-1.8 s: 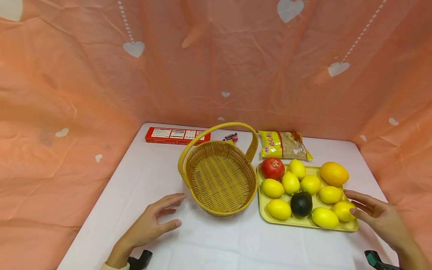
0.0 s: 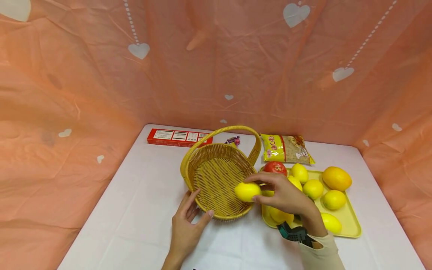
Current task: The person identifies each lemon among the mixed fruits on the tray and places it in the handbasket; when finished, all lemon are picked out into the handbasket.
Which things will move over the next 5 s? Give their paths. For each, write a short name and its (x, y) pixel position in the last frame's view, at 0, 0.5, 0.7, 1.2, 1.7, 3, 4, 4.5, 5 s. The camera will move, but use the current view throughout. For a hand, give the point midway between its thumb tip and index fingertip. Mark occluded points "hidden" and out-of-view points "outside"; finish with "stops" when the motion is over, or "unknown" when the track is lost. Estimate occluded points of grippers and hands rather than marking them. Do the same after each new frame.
yellow lemon: (248, 192) (223, 206) (215, 203) (219, 190) stops
yellow lemon: (329, 224) (329, 224) (329, 224) (329, 224) (329, 224) (330, 222) (264, 199) (230, 200) (214, 201)
right hand: (245, 192) (217, 205) (213, 203) (243, 194) (302, 200) (331, 220) (264, 197) (226, 200) (207, 201)

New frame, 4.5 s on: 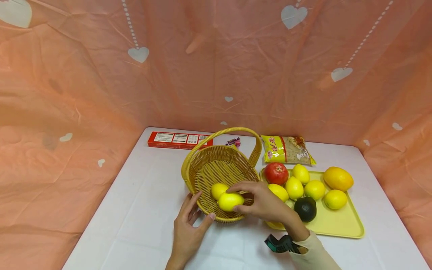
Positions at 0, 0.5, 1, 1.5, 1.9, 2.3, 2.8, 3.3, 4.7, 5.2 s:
yellow lemon: (231, 202) (216, 203) stops
yellow lemon: (335, 200) (335, 200) (335, 200) (335, 200) (335, 200) (337, 198) (335, 200) (337, 201) (238, 204) (220, 205)
right hand: (227, 202) (209, 203) (236, 194) (301, 193) (337, 189) (336, 193) (332, 200) (335, 198) (233, 204) (211, 206)

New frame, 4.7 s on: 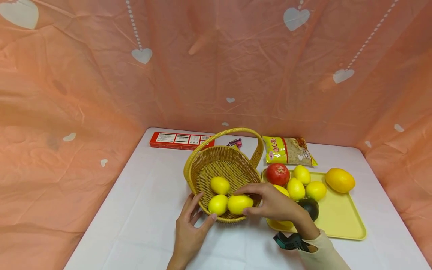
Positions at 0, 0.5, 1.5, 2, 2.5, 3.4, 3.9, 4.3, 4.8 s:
yellow lemon: (240, 204) (222, 206) (232, 208) stops
yellow lemon: (316, 191) (316, 191) (316, 191) (316, 191) (317, 193) (293, 196) (255, 197) (233, 202) (218, 196)
right hand: (234, 204) (213, 206) (314, 194) (316, 184) (315, 189) (293, 193) (253, 194) (227, 200) (212, 196)

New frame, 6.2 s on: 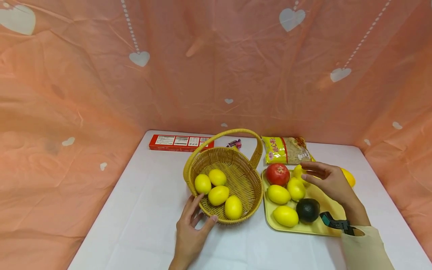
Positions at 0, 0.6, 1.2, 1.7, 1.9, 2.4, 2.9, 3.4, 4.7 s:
yellow lemon: (301, 174) (304, 176) (310, 175) (299, 187) (287, 192) (254, 196) (232, 208) (216, 205) (219, 208)
right hand: (299, 170) (301, 172) (308, 173) (299, 185) (287, 190) (252, 194) (228, 209) (211, 205) (301, 183)

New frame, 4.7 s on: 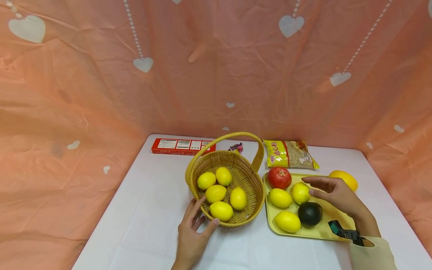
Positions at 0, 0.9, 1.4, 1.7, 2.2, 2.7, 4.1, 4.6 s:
yellow lemon: (300, 193) (300, 193) (306, 191) (306, 192) (269, 202) (241, 212) (230, 214) (230, 214)
right hand: (303, 186) (299, 190) (305, 187) (305, 188) (269, 199) (237, 210) (281, 194) (281, 199)

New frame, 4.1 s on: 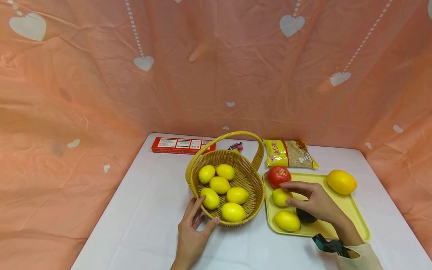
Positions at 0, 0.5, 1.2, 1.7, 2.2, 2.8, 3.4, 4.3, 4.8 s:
yellow lemon: (281, 197) (280, 200) (277, 200) (285, 193) (267, 195) (240, 211) stops
right hand: (280, 194) (281, 198) (276, 200) (284, 193) (264, 193) (235, 211) (253, 205) (304, 225) (287, 218)

